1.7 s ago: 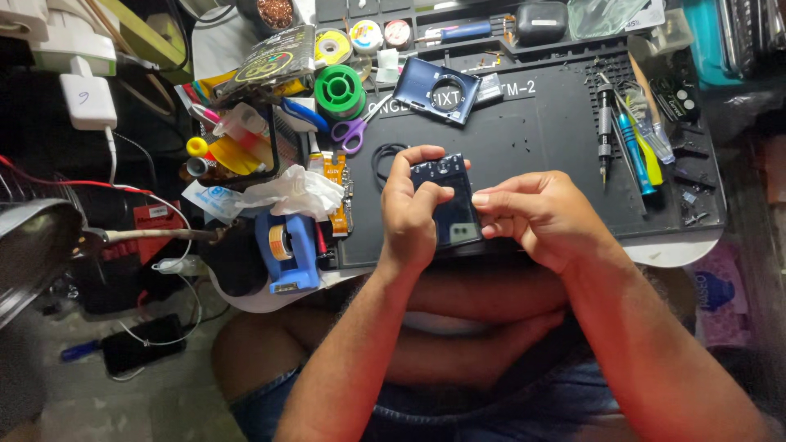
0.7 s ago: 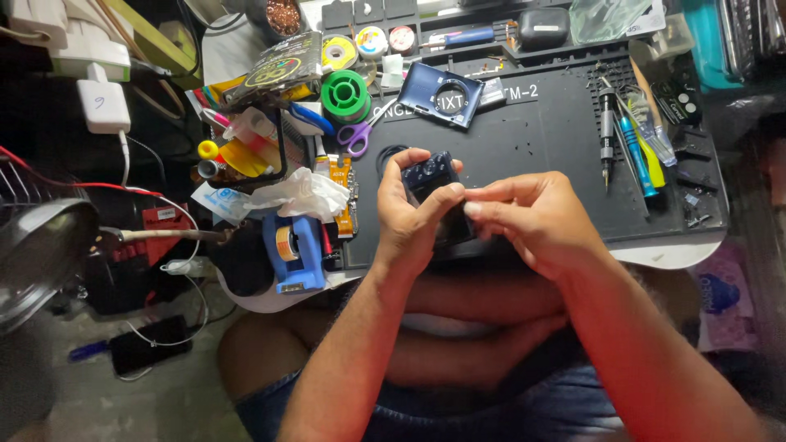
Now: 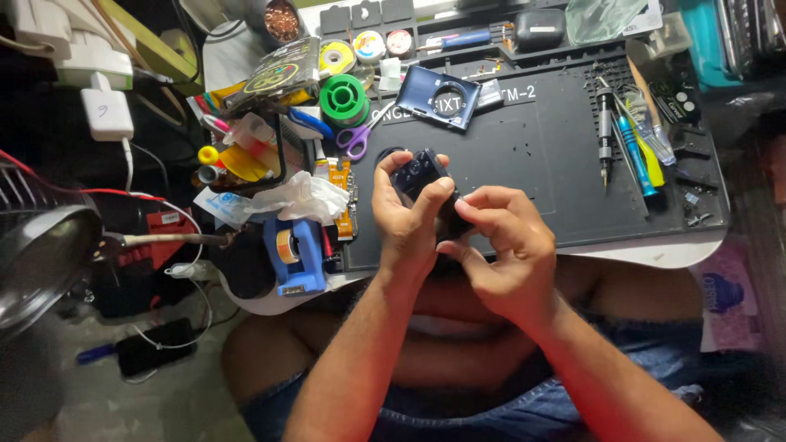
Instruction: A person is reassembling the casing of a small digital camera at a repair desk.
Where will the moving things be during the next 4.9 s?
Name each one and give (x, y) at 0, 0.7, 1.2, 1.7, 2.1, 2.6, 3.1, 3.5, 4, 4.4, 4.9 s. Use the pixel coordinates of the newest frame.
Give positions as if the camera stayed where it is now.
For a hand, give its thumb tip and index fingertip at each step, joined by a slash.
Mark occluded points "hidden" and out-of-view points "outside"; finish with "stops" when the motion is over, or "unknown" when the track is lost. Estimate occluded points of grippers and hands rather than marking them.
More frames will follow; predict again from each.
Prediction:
compact digital camera body with strap: (431, 193) (439, 209) (438, 210) (434, 201) (444, 199) (450, 200) (451, 204) (448, 206) (441, 161) (437, 160) (446, 175)
left hand: (447, 178)/(409, 159) (445, 206)/(415, 167) (443, 206)/(412, 167) (440, 194)/(408, 165) (440, 189)/(417, 158) (455, 186)/(433, 157) (449, 182)/(438, 165) (392, 181)/(423, 149) (435, 189)/(400, 131) (440, 193)/(392, 143) (431, 187)/(395, 166)
right hand: (443, 238)/(460, 203) (476, 217)/(462, 207) (454, 203)/(447, 210) (441, 237)/(454, 183) (460, 221)/(469, 188) (465, 224)/(475, 190) (465, 252)/(471, 199) (478, 221)/(477, 185) (508, 158)/(481, 155) (473, 179)/(465, 152) (466, 196)/(485, 177)

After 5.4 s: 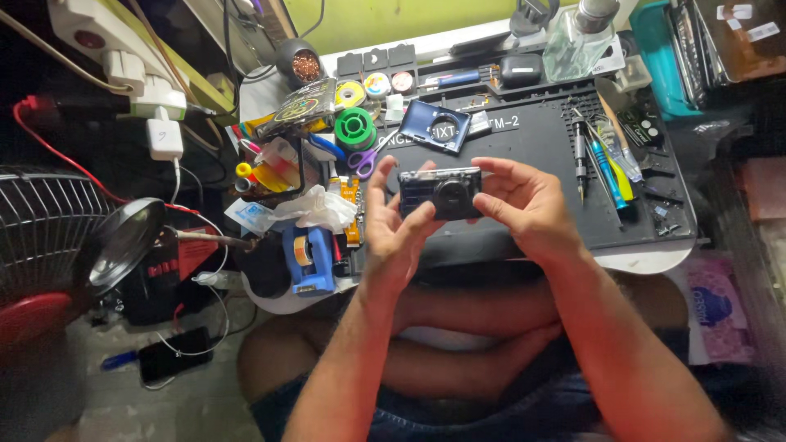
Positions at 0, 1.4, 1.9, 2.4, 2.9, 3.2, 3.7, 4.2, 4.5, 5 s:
compact digital camera body with strap: (441, 194) (429, 201) (400, 184) (419, 188) (408, 190) (412, 189) (434, 193) (432, 196) (426, 200) (444, 176)
blue camera front cover: (435, 126) (435, 126) (435, 126) (435, 126) (433, 124) (478, 129) (495, 179) (462, 179) (448, 187) (457, 171)
left hand: (432, 207)/(391, 162) (437, 205)/(405, 168) (404, 171)/(391, 151) (429, 187)/(368, 145) (370, 186)/(377, 155) (374, 189)/(376, 154) (410, 189)/(422, 145) (417, 182)/(427, 146) (427, 183)/(420, 147) (442, 195)/(418, 143)
right hand: (472, 199)/(473, 164) (457, 194)/(450, 191) (573, 123)/(570, 114) (542, 137)/(544, 127) (446, 149)/(456, 106) (505, 85)/(518, 67) (519, 144)/(508, 130) (466, 222)/(469, 199) (460, 246)/(452, 221) (464, 206)/(475, 167)

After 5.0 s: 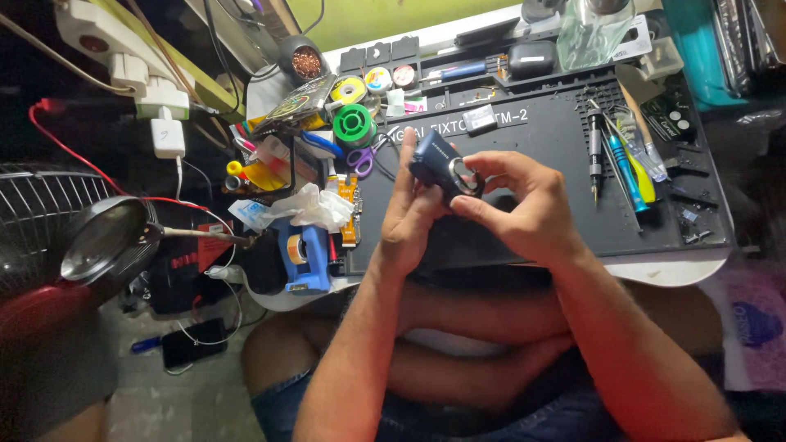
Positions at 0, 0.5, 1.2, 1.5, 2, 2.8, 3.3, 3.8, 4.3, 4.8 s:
compact digital camera body with strap: (436, 172) (447, 177) stops
blue camera front cover: (447, 166) (472, 160) (461, 167) (458, 172) (457, 174) stops
left hand: (433, 192)/(410, 137) (463, 206)/(414, 149) (462, 206)/(431, 167) (473, 208)/(427, 155) (472, 209)/(423, 149) (472, 215)/(427, 147) (472, 216)/(427, 146) (467, 217)/(430, 143) (452, 206)/(420, 142) (457, 209)/(424, 141)
right hand: (454, 203)/(467, 162) (477, 199)/(476, 148) (477, 205)/(471, 152) (475, 211)/(465, 157) (475, 212)/(463, 158) (474, 218)/(461, 155) (476, 222)/(468, 159) (470, 223)/(467, 159) (473, 215)/(479, 148) (468, 219)/(469, 155)

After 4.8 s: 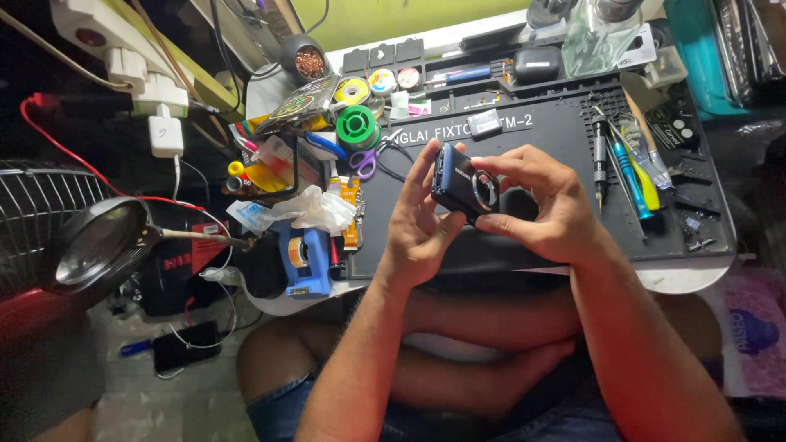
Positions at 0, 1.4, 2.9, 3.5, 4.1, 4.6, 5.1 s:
compact digital camera body with strap: (457, 185) (461, 193) (466, 200) (441, 179) (433, 184) (441, 197) (449, 196)
blue camera front cover: (467, 184) (467, 191) (470, 197) (444, 175) (435, 181) (441, 203) (450, 202)
left hand: (464, 215)/(431, 145) (462, 204)/(438, 153) (460, 199)/(442, 160) (425, 173)/(422, 164) (415, 183)/(410, 159) (440, 208)/(404, 159) (450, 206)/(437, 183)
right hand: (474, 224)/(477, 160) (481, 208)/(478, 175) (481, 210)/(458, 171) (459, 203)/(470, 183) (466, 197)/(466, 194) (476, 195)/(474, 179) (482, 198)/(481, 178)

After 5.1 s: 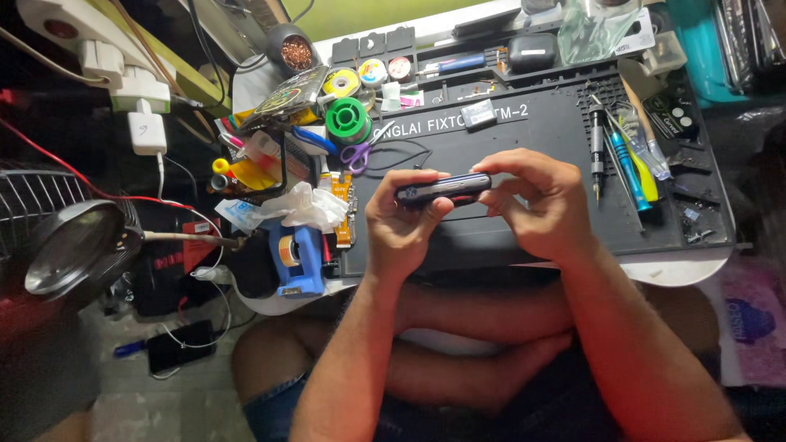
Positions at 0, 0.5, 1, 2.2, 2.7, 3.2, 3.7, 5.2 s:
compact digital camera body with strap: (443, 190) (446, 197) (443, 198) (467, 196) (456, 194) (452, 195) (443, 188) (451, 198)
blue camera front cover: (445, 196) (446, 202) (443, 206) (463, 201) (457, 199) (452, 200) (443, 193) (451, 202)
left hand: (445, 201)/(430, 177) (454, 206)/(439, 189) (418, 199)/(420, 184) (439, 190)/(453, 175) (455, 199)/(446, 178) (455, 197)/(446, 178) (453, 191)/(442, 171) (460, 203)/(447, 185)
right hand: (478, 192)/(476, 171) (473, 194)/(476, 180) (457, 216)/(471, 201) (468, 202)/(483, 185) (468, 193)/(466, 175) (463, 191)/(463, 175) (452, 180)/(463, 188) (453, 209)/(462, 184)

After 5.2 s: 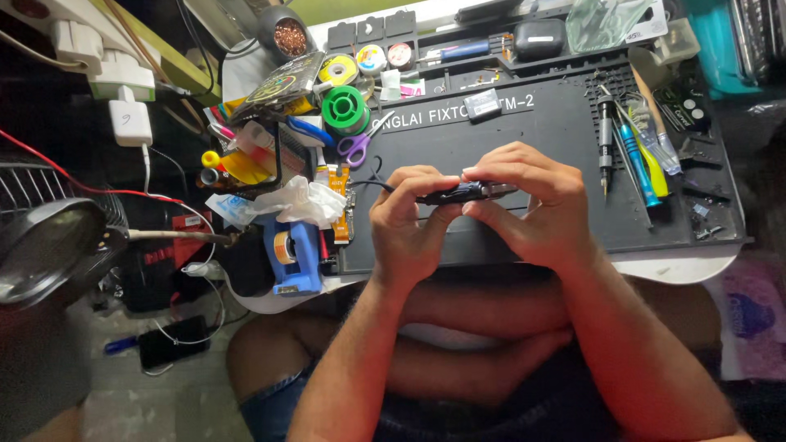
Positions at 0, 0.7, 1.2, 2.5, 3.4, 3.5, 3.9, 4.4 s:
compact digital camera body with strap: (457, 193) (469, 197) (477, 204) (453, 195) (456, 199) (455, 201) (452, 196) (472, 204)
blue camera front cover: (457, 198) (470, 202) (478, 209) (455, 201) (455, 206) (455, 207) (452, 203) (470, 208)
left hand: (466, 199)/(453, 180) (477, 212)/(454, 179) (491, 217)/(439, 179) (475, 205)/(456, 178) (473, 212)/(449, 187) (469, 205)/(453, 193) (458, 202)/(447, 186) (448, 210)/(451, 187)
right hand: (459, 205)/(469, 179) (476, 203)/(483, 169) (506, 156)/(505, 175) (487, 189)/(482, 163) (492, 187)/(491, 170) (491, 192)/(488, 172) (477, 203)/(480, 177) (456, 212)/(466, 194)

